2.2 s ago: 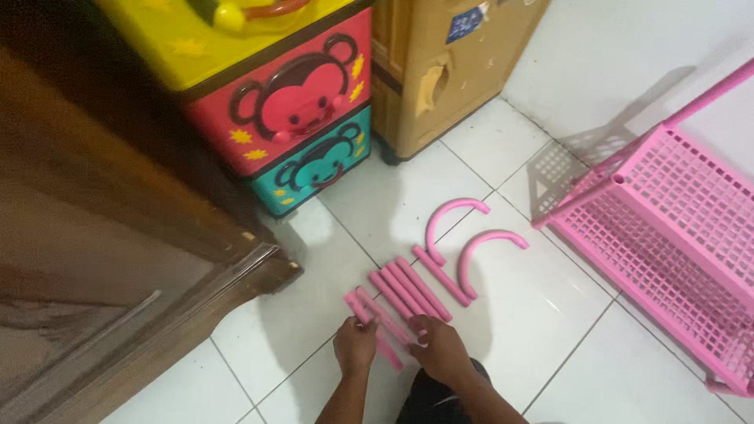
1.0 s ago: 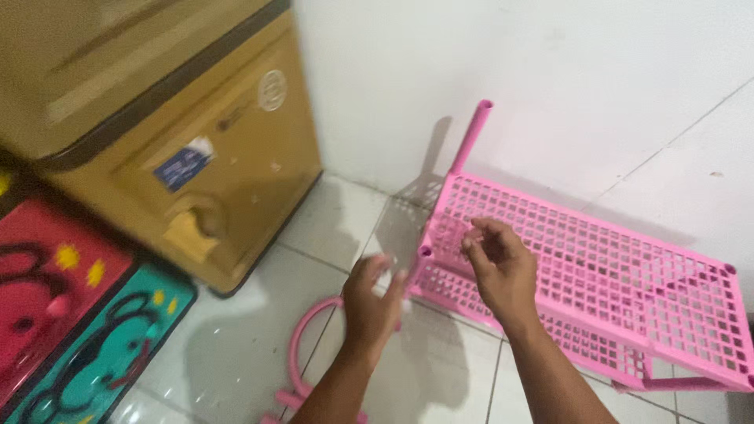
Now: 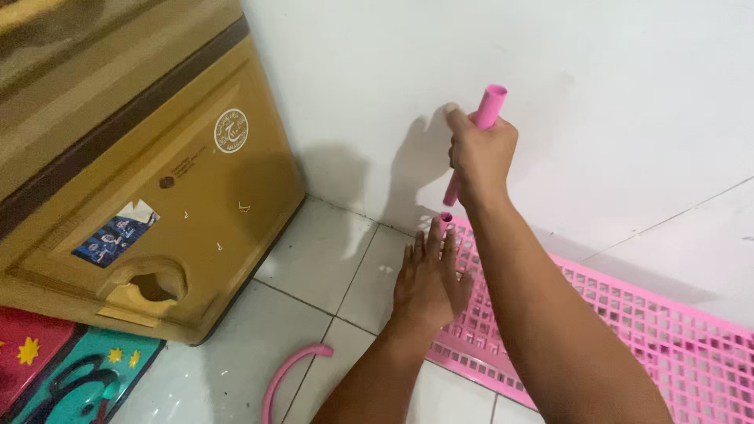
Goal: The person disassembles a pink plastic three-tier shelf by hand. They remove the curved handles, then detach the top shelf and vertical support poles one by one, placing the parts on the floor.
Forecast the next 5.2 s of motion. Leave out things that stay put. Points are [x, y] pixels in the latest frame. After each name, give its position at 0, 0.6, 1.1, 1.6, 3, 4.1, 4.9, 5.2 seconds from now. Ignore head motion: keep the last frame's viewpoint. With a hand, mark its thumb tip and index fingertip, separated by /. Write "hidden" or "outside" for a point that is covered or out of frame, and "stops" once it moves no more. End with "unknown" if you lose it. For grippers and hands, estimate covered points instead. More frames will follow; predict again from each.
pink plastic pole: [474, 144] [486, 278] outside outside outside hidden hidden hidden
pink lattice shelf panel: [613, 336] [613, 336] [613, 336] [613, 336] [613, 336] [587, 342] [608, 347] [600, 345]
left hand: [470, 271]/[446, 223] [436, 277]/[442, 271] outside outside outside outside outside outside
right hand: [454, 122]/[457, 138] [494, 253]/[478, 247] outside outside outside outside outside outside

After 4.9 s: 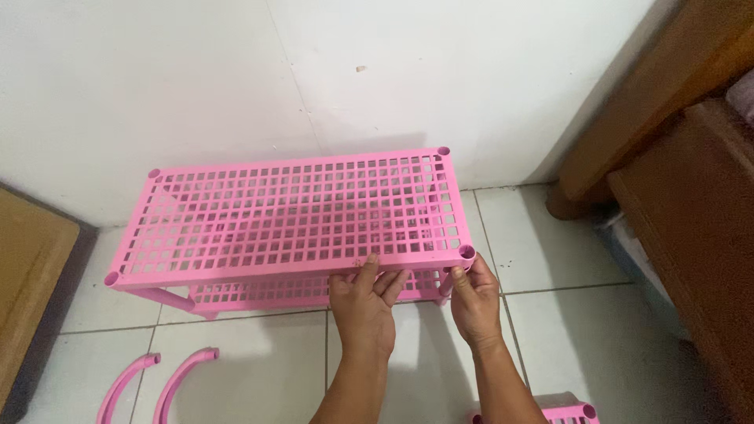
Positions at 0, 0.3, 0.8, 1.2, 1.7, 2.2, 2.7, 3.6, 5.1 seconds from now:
pink lattice shelf panel: [297, 216] [293, 217] [297, 218] [303, 217] [302, 213] [309, 213] [329, 210] [334, 203] [261, 240]
left hand: [374, 256]/[363, 257] [372, 256]/[361, 251] [256, 334]/[254, 328] [112, 294]/[117, 280] [111, 287]/[138, 272] [95, 282]/[121, 270] [157, 184]/[161, 170] [111, 185]/[151, 178] [401, 131]/[385, 161]
right hand: [456, 265]/[448, 252] [453, 264]/[444, 256] [425, 325]/[446, 311] [274, 300]/[263, 267] [274, 281]/[255, 262] [284, 282]/[269, 266] [328, 278]/[314, 257] [333, 271]/[321, 259] [444, 146]/[422, 164]

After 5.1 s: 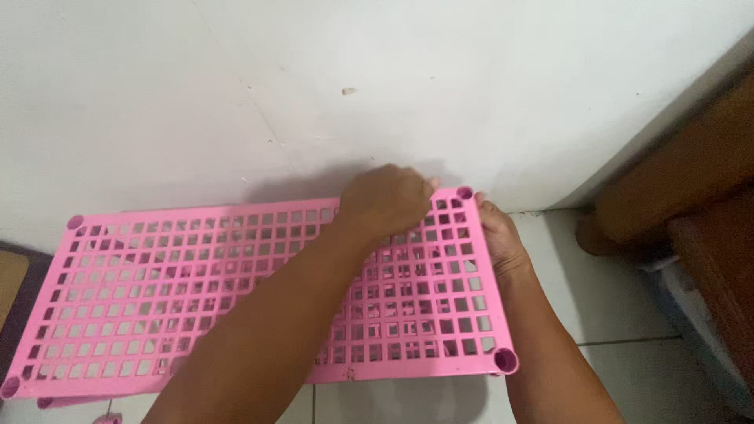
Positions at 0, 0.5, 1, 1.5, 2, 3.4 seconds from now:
pink lattice shelf panel: [262, 290] [290, 288] [327, 288] [401, 337] outside outside
left hand: [432, 179]/[410, 210] [432, 169]/[413, 200] [518, 170]/[476, 200] outside outside outside
right hand: [480, 188]/[452, 207] [515, 190]/[455, 195] [507, 341]/[518, 294] outside outside outside

